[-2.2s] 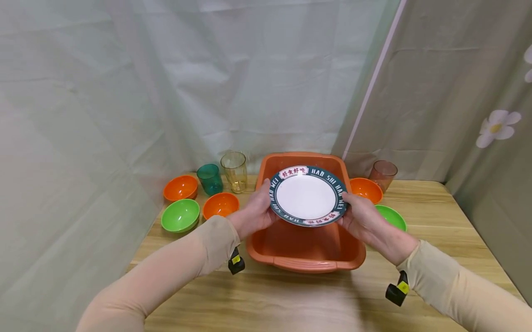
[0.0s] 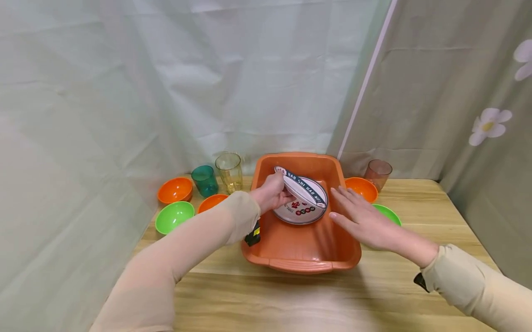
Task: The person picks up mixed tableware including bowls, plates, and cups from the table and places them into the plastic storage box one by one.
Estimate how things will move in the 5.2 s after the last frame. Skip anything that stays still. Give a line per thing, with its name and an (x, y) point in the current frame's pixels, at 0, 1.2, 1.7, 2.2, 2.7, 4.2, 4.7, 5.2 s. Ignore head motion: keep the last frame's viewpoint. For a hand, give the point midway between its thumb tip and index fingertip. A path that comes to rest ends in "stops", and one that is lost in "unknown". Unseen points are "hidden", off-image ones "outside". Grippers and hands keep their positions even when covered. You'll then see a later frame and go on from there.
white plate with dark green lettered rim: (300, 188) (299, 196) (295, 201) (295, 202) (297, 202) stops
left hand: (278, 174) (276, 183) (274, 189) (273, 191) (275, 189) (281, 225) unknown

